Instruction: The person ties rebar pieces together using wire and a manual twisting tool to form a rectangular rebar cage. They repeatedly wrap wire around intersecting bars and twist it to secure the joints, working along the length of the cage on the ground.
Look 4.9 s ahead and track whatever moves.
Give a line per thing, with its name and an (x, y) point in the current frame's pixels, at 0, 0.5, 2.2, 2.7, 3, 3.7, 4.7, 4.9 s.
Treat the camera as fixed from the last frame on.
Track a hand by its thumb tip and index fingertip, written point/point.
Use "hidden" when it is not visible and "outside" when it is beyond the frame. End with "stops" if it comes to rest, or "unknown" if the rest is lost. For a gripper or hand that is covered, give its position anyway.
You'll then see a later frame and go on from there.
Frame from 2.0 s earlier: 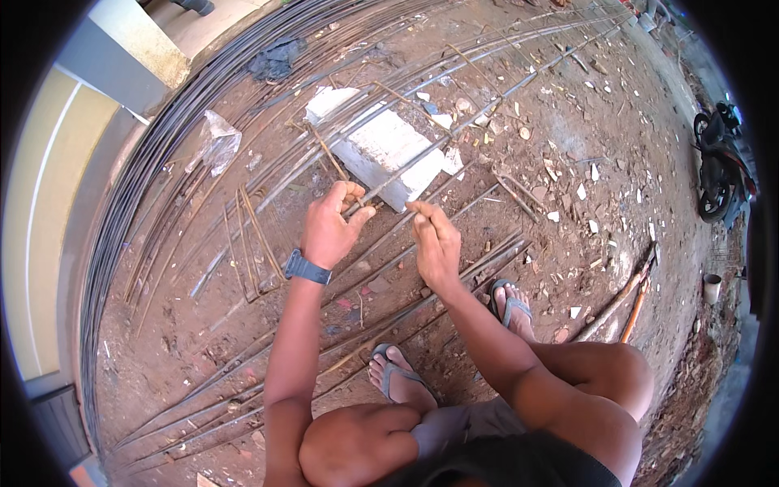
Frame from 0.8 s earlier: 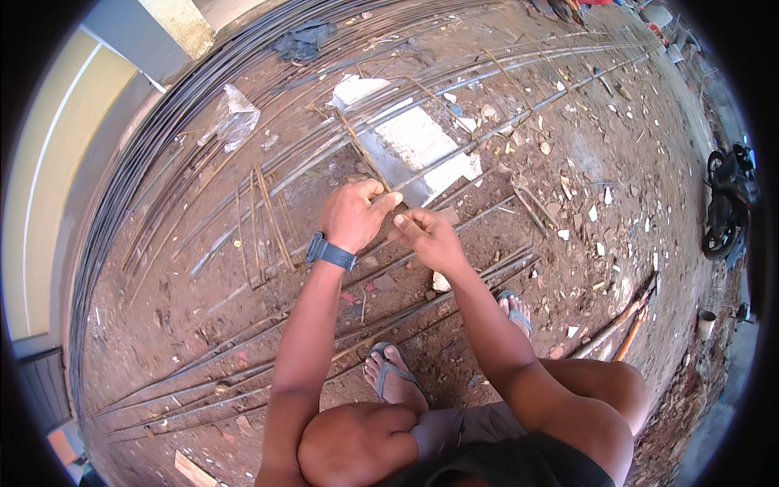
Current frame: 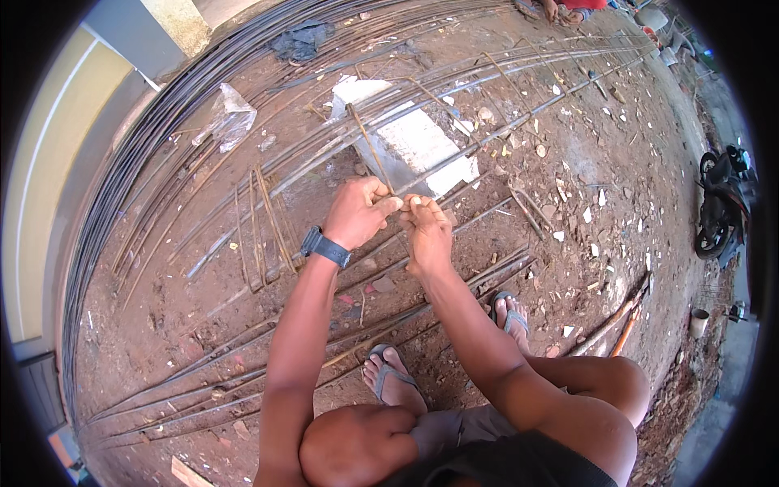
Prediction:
steel tying pincers: (529, 211) (529, 211) (529, 211) (529, 211) (529, 211) (513, 225) (441, 219) (444, 215)
thin tie wire: (402, 201) (407, 189) (407, 186) (406, 201) (393, 195) (400, 195) stops
left hand: (395, 203)/(388, 203) (405, 191)/(396, 200) (402, 192)/(401, 197) (397, 194)/(394, 194) (393, 196)/(391, 194) (395, 193)/(391, 189) (401, 187)/(397, 189) (398, 187)/(394, 188)
right hand: (413, 202)/(407, 198) (400, 179)/(391, 176) (418, 177)/(426, 175) (419, 204)/(419, 218) (474, 198)/(474, 207) (508, 237)/(512, 240) (489, 245)/(461, 199) (473, 244)/(468, 219)

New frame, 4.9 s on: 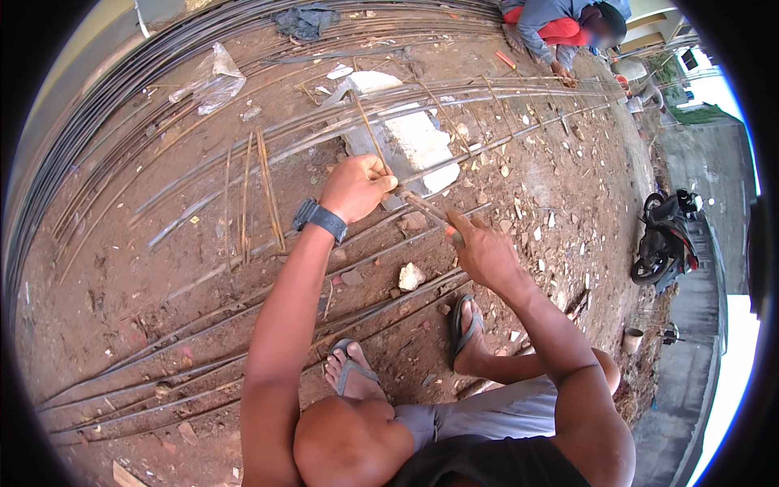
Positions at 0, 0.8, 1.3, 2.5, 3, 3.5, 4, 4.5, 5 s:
steel tying pincers: (432, 214) (427, 226) (432, 233) (425, 229) (442, 246) (431, 257) stops
rectangular rebar stirrup: (273, 191) (273, 191) (273, 191) (273, 191) (273, 191) (273, 191) (273, 191) (273, 191) (247, 201)
bunch of rusty rebar stirrups: (265, 195) (265, 195) (265, 195) (265, 195) (265, 195) (265, 195) (265, 195) (265, 195) (241, 204)
thin tie wire: hidden hidden hidden hidden (377, 234) (345, 263) (347, 268) (335, 255) hidden
left hand: (392, 181)/(388, 182) (396, 164)/(391, 174) (393, 163)/(388, 169) (402, 209)/(406, 210) (380, 230)/(384, 233) (344, 254)/(350, 250) (339, 264)/(342, 260) (265, 233)/(245, 232) (245, 200)/(247, 208)
right hand: (455, 245)/(451, 222) (444, 248)/(449, 224) (447, 241)/(440, 275) (429, 250)/(439, 256) (424, 261)/(429, 264) (358, 269)/(358, 267) (356, 270)/(357, 265) (343, 250)/(337, 252) (251, 190)/(257, 200)

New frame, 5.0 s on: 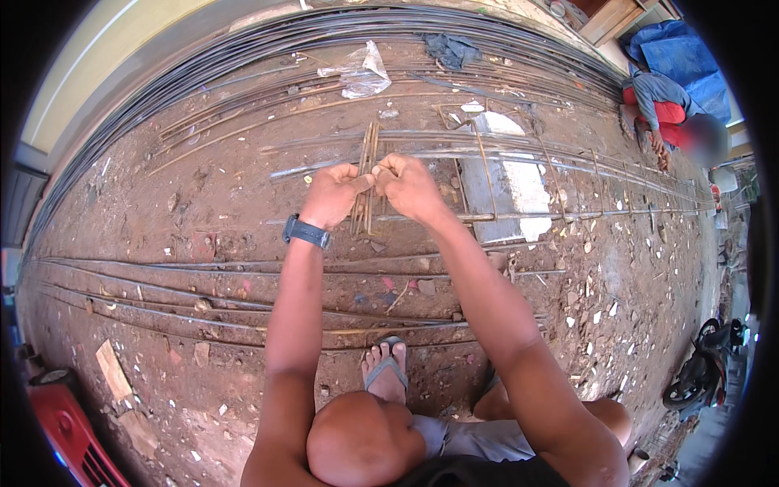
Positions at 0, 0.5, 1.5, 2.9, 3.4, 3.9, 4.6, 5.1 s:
rectangular rebar stirrup: (374, 178) (354, 183) (358, 184) (361, 185) (354, 176) (273, 187) (280, 196) (302, 231)
rectangular rebar stirrup: (360, 178) (300, 185) (300, 185) (306, 174) (327, 177) (218, 208) (224, 225) (248, 230)
bunch of rusty rebar stirrups: (366, 178) (216, 202) hidden (206, 246) stops
thin tie wire: hidden hidden hidden hidden hidden hidden (317, 172) (334, 207)
left hand: (368, 178)/(367, 186) (233, 196)/(237, 210) (272, 177)/(263, 193) (306, 180)/(294, 166) (330, 180)/(324, 174) (208, 202)/(213, 205) (202, 247)/(207, 233) (222, 253)/(230, 238)
right hand: (377, 172)/(378, 182) (358, 176)/(363, 186) (360, 172)/(359, 181) (360, 168)/(359, 181) (360, 165)/(358, 169) (282, 169)/(285, 177) (315, 190)/(305, 193) (338, 212)/(328, 220)

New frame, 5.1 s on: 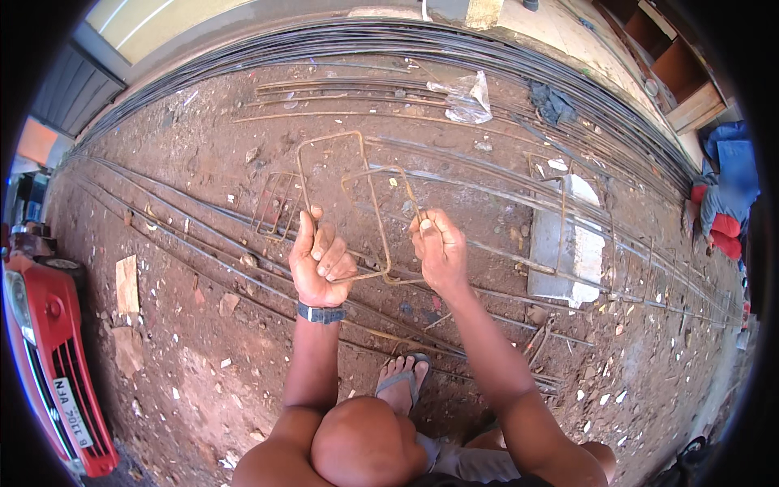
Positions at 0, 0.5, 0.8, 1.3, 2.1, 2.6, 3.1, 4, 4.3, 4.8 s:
rectangular rebar stirrup: (387, 226) (396, 231) (402, 233) (403, 238) (435, 232) (433, 235) (403, 210) (451, 196) (463, 197) (465, 203)
rectangular rebar stirrup: (344, 207) (373, 218) (388, 227) (386, 238) (413, 252) (438, 374) (252, 203) (304, 160) stops
thin tie wire: (421, 215) (421, 209) hidden hidden hidden hidden hidden hidden hidden (437, 279)
left hand: (300, 219)/(317, 207) (333, 237)/(364, 228) (338, 237)/(363, 224) (342, 255)/(371, 250) (352, 248)/(375, 230) (371, 290)/(414, 291) (250, 204)/(251, 194) (441, 249)/(436, 223) (460, 253)/(451, 234) (463, 252)/(451, 238)
right hand: (423, 221)/(411, 225) (428, 213)/(412, 217) (433, 207)/(421, 212) (432, 219)/(423, 222) (466, 220)/(468, 213) (458, 210)/(458, 219) (437, 195)/(426, 205) (460, 189)/(460, 199) (470, 190)/(471, 201) (442, 286)/(432, 285)

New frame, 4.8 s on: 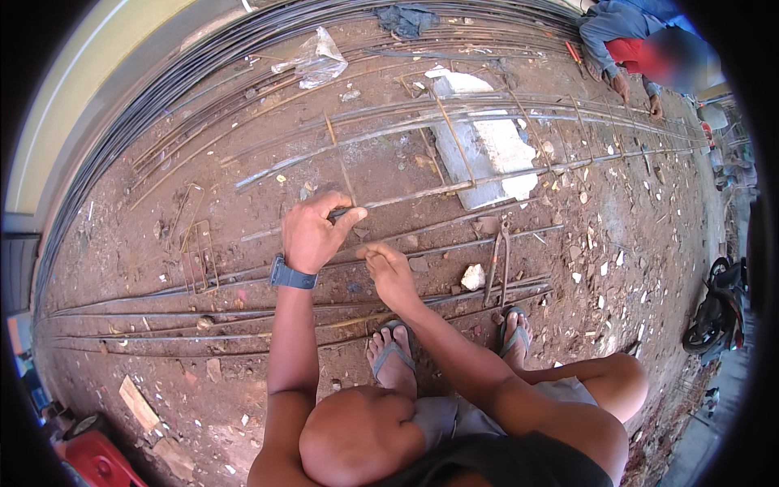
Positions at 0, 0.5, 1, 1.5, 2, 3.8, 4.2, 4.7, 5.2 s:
thin tie wire: (363, 247) (356, 225) (354, 221) (348, 217) (363, 220) (359, 213) (363, 207) stops
right hand: (370, 252)/(361, 256) (355, 222)/(352, 225) (357, 228)/(349, 226) (348, 222)/(347, 222) (357, 228)/(364, 222) (363, 220)/(371, 226) (368, 203)/(359, 225) (377, 201)/(369, 218) (408, 223)/(403, 236)

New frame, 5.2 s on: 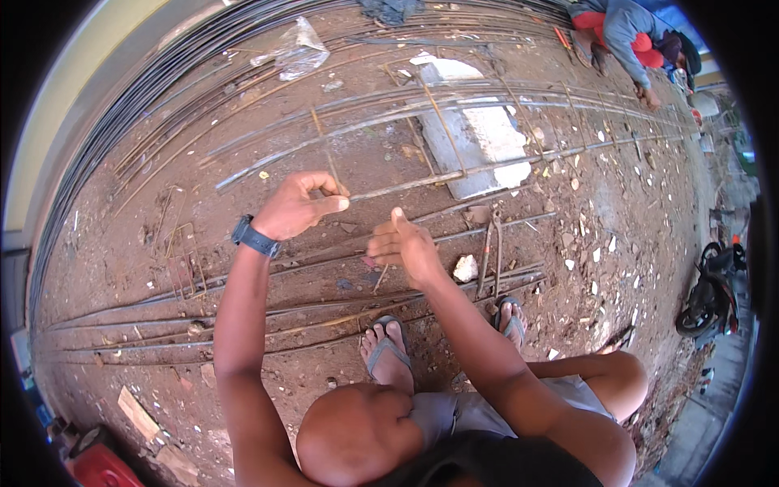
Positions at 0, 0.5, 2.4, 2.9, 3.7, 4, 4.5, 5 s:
steel tying pincers: (491, 252) (493, 249) (366, 270) (380, 255) (380, 262) (367, 274) (393, 264) (394, 264)
rectangular rebar stirrup: (327, 151) (324, 150) (330, 149) (329, 149) (328, 155) (323, 156) (312, 158) (315, 155)
thin tie wire: (351, 201) (349, 201) (353, 214) (356, 215) (359, 219) (346, 219) (330, 221) (336, 218)
left hand: (346, 203)/(341, 201) (345, 201)/(342, 197) (352, 207)/(351, 207) (350, 204)/(351, 206) (351, 204)/(343, 218) (346, 203)/(335, 216) (334, 202)/(318, 217) (332, 199)/(317, 214)
right hand: (395, 216)/(390, 229) (481, 267)/(486, 264) (404, 268)/(385, 307) (405, 284)/(413, 278) (387, 294)/(394, 290) (397, 300)/(366, 328) (385, 297)/(398, 279) (366, 297)/(368, 328)

